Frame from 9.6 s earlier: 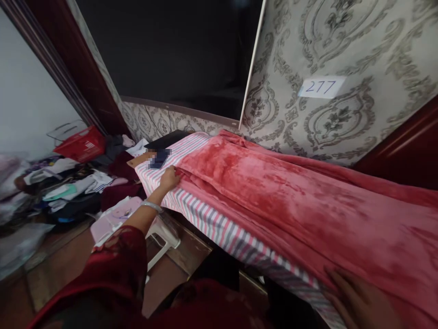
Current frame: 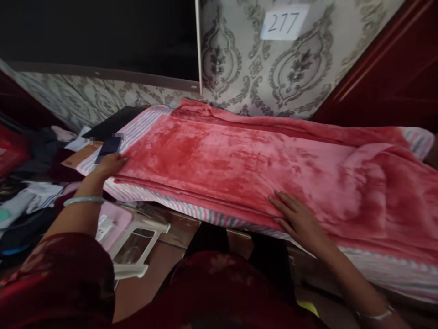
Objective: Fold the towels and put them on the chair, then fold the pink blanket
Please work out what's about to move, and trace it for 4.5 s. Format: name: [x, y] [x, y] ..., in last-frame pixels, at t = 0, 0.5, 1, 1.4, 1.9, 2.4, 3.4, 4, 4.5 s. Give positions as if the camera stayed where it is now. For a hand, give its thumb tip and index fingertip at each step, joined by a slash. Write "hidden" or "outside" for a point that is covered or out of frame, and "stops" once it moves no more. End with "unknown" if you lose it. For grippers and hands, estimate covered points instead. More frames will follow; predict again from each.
pink fleece blanket: [287, 169] [280, 174] [250, 159] [259, 149] [268, 152] [264, 144] [264, 146] [268, 142] [259, 145]
right hand: [276, 217]/[269, 199] [296, 214]/[278, 200] [284, 209]/[272, 197] [283, 209]/[275, 197] outside/[435, 216] outside outside [431, 169]/[414, 154] [398, 177]/[397, 162]

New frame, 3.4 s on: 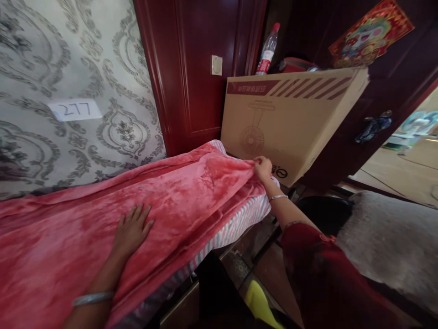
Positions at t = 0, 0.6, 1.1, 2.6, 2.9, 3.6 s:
pink fleece blanket: [127, 215] [130, 208] [129, 212] [146, 205] [145, 205] [138, 206]
right hand: [257, 163]/[253, 160] [216, 170]/[208, 167] [220, 176]/[215, 168] [256, 173]/[258, 174] [267, 167]/[264, 166] [224, 187]/[227, 189]

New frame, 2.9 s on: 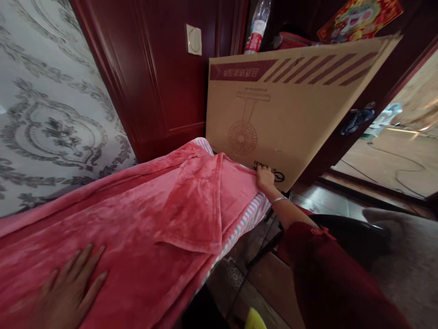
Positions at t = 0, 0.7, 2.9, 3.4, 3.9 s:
pink fleece blanket: [103, 239] [75, 259] [108, 238] [94, 253] [93, 253]
right hand: [261, 172]/[258, 170] [212, 203]/[215, 206] [262, 172]/[265, 172] [259, 175]/[261, 180] [254, 160]/[253, 163]

